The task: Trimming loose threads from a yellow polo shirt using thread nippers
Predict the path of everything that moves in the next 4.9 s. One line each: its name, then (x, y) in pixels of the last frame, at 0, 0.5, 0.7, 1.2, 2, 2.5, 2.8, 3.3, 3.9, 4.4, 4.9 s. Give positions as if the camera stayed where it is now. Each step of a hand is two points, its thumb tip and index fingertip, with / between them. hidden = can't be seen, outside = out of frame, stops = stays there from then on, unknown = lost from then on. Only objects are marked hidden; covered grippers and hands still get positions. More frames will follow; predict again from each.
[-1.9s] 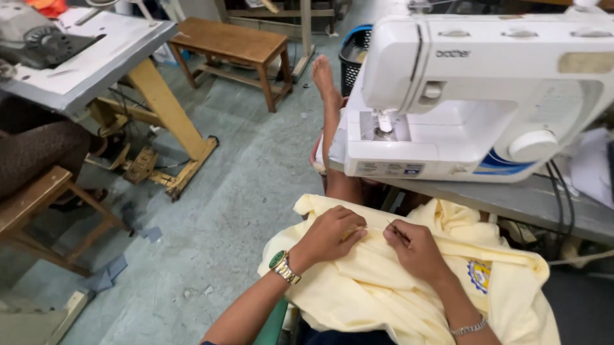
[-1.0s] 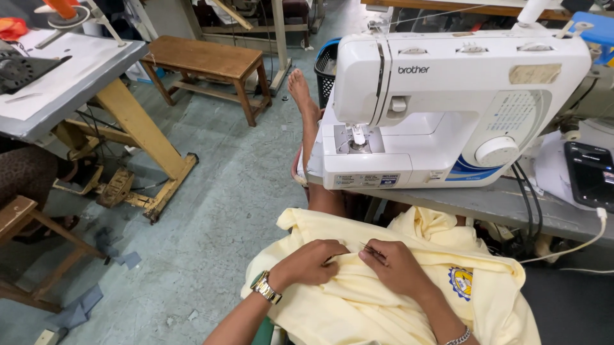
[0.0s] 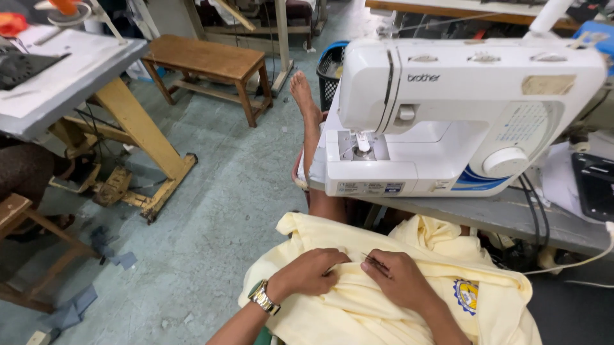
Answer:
yellow polo shirt: (389, 297) (381, 271) (381, 273) (385, 292) (355, 275) (356, 276) (358, 275) (360, 275) (383, 294) (385, 304) (367, 298)
dark thread nippers: (378, 265) (378, 274) (378, 275) (384, 268) (395, 257) (395, 258) (394, 258) (394, 256) (394, 262) (384, 273) (371, 294)
left hand: (332, 273)/(351, 265) (330, 270)/(348, 264) (330, 271)/(348, 264) (353, 272)/(352, 266) (346, 264)/(344, 260) (338, 240)/(333, 248) (346, 259)/(349, 249) (341, 250)/(336, 254) (342, 260)/(342, 249) (346, 255)/(346, 256) (342, 259)/(329, 268)
right hand: (363, 265)/(376, 275) (364, 276)/(371, 276) (364, 277)/(372, 278) (364, 277)/(377, 278) (375, 258)/(379, 256) (375, 258)/(379, 257) (375, 259)/(380, 259) (378, 258)/(381, 256) (378, 258)/(380, 265) (365, 265)/(366, 262) (355, 286)/(366, 293)

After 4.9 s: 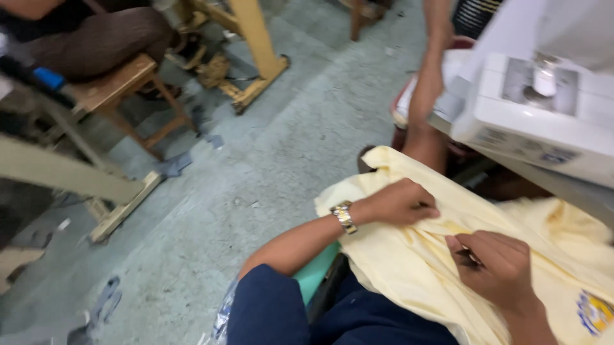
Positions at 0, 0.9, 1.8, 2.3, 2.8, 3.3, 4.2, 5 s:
yellow polo shirt: (456, 257) (443, 238) (434, 234) (459, 253) (475, 267) (477, 271) (472, 270) (458, 242)
dark thread nippers: (468, 256) (460, 233) (479, 230) (467, 227) (464, 230) (464, 228) (462, 226) (474, 220)
left hand: (437, 209)/(417, 212) (432, 207)/(421, 196) (450, 214)/(450, 213) (452, 122)/(452, 119) (461, 64)/(464, 65) (525, 56)/(527, 45) (460, 50)/(464, 51) (439, 215)/(438, 210)
right hand: (452, 241)/(461, 252) (449, 223)/(451, 223) (453, 213)/(456, 214) (449, 219)/(451, 219) (445, 223)/(446, 227) (447, 224)/(447, 224) (445, 220)/(444, 222) (459, 215)/(453, 207)

